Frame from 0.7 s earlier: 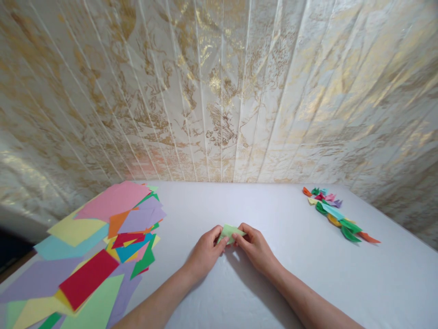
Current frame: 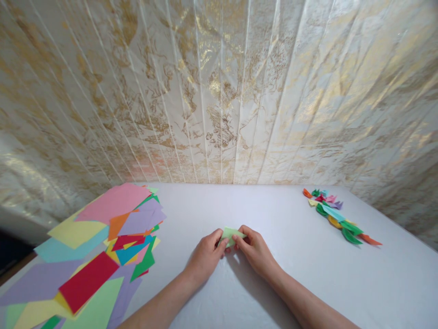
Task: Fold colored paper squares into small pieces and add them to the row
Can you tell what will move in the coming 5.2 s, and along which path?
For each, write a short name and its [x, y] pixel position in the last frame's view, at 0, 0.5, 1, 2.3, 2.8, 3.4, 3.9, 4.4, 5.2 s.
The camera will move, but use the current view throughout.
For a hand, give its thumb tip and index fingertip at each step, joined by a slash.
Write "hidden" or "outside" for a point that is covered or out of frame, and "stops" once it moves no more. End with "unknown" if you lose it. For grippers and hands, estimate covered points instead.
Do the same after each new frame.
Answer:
small light green origami paper: [231, 235] [232, 234] [231, 237] [229, 232] [234, 234] [233, 256] [229, 244] [230, 238] [230, 247]
left hand: [229, 239]/[225, 248] [230, 237]/[226, 247] [229, 236]/[223, 249] [229, 236]/[229, 239] [234, 242]/[233, 246] [231, 242]/[229, 247] [224, 233]/[222, 243] [221, 229]/[218, 238] [225, 239]/[230, 241]
right hand: [233, 235]/[237, 245] [233, 235]/[235, 233] [233, 236]/[238, 240] [241, 223]/[241, 234] [237, 228]/[242, 234] [234, 244]/[235, 248] [242, 241]/[241, 243] [249, 234]/[247, 236] [236, 243]/[233, 247]

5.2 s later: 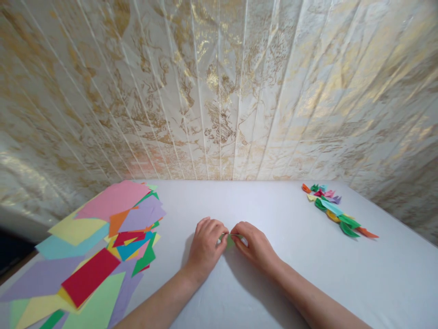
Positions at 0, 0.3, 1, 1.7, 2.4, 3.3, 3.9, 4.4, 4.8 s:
small light green origami paper: [230, 241] [232, 236] [229, 234] [227, 229] [229, 229] [229, 230] [230, 228] [229, 228] [225, 224]
right hand: [236, 237]/[232, 242] [240, 230]/[238, 235] [244, 227]/[236, 214] [232, 234]/[232, 238] [234, 230]/[238, 238] [233, 230]/[238, 239] [231, 233]/[235, 236] [231, 230]/[235, 237] [240, 221]/[241, 226]

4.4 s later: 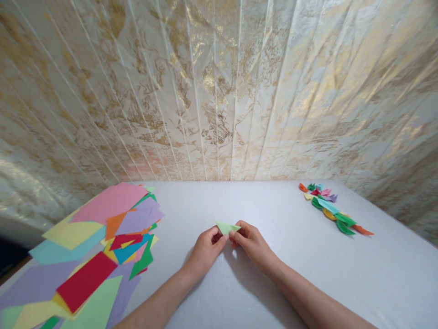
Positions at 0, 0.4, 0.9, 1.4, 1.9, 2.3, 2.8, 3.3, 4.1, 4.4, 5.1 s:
small light green origami paper: [227, 228] [223, 225] [230, 232] [228, 231] [222, 231] [233, 218] [228, 223] [229, 223] [225, 226] [225, 231] [229, 231]
left hand: [230, 235]/[231, 238] [226, 231]/[224, 238] [228, 240]/[231, 243] [229, 237]/[229, 241] [228, 237]/[230, 237] [222, 228]/[220, 235] [223, 230]/[221, 227] [224, 232]/[224, 227] [221, 234]/[224, 234] [218, 237]/[223, 234] [229, 243]/[226, 231]
right hand: [229, 231]/[233, 238] [238, 221]/[239, 226] [235, 240]/[228, 227] [242, 234]/[235, 223] [234, 233]/[232, 238] [240, 224]/[241, 231] [237, 228]/[235, 234] [237, 229]/[236, 236] [236, 232]/[229, 227] [235, 233]/[231, 238] [231, 233]/[232, 233]

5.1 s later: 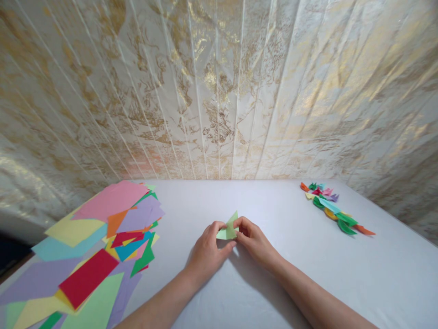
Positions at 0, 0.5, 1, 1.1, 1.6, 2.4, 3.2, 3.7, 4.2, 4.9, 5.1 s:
small light green origami paper: [230, 229] [224, 228] [226, 230] [227, 232] [227, 238] [229, 241] [231, 242] [232, 235] [232, 240] [230, 243] [230, 243]
left hand: [229, 241]/[227, 229] [219, 225]/[217, 229] [224, 228]/[222, 232] [225, 230]/[222, 235] [225, 233]/[221, 239] [228, 233]/[228, 242] [225, 235]/[224, 235] [226, 232]/[225, 236] [228, 232]/[225, 233] [225, 235]/[225, 235] [224, 236]/[227, 236]
right hand: [232, 232]/[233, 231] [233, 235]/[230, 236] [240, 218]/[240, 224] [237, 222]/[238, 229] [233, 229]/[231, 232] [231, 233]/[227, 236] [233, 232]/[240, 237] [233, 227]/[238, 233] [233, 230]/[240, 238] [232, 236]/[235, 242] [233, 238]/[233, 243]

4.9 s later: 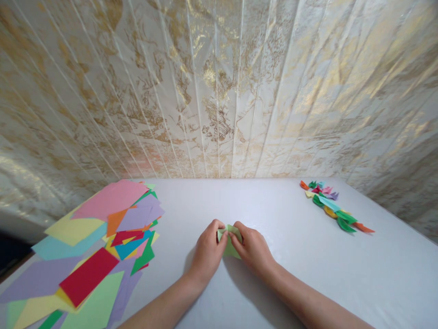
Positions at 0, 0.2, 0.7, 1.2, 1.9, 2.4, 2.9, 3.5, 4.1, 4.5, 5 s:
left hand: [225, 233]/[225, 233] [224, 234]/[227, 234] [229, 239]/[232, 233] [230, 245]/[239, 234] [226, 238]/[230, 241] [227, 237]/[232, 235] [231, 235]/[232, 234] [232, 236]/[230, 234] [230, 242]/[235, 235] stops

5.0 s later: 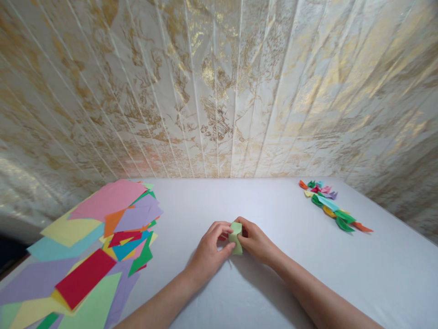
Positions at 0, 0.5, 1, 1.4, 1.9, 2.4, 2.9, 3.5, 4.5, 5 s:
small light green origami paper: [235, 238] [236, 239] [233, 240] [234, 242] [226, 229] [230, 229] [229, 234] [230, 229] [229, 231] [228, 234]
left hand: [231, 244]/[235, 235] [229, 240]/[235, 238] [226, 239]/[227, 237] [229, 239]/[230, 237] [224, 224]/[220, 227] [228, 227]/[224, 229] [231, 233]/[227, 235] [231, 232]/[227, 236] [230, 241]/[233, 233] [228, 241]/[231, 243]
right hand: [237, 239]/[234, 235] [232, 239]/[233, 234] [232, 237]/[227, 223] [235, 237]/[230, 235] [237, 231]/[228, 219] [235, 233]/[230, 234] [231, 234]/[232, 237] [234, 233]/[234, 228] [235, 233]/[234, 234] [236, 235]/[235, 235]

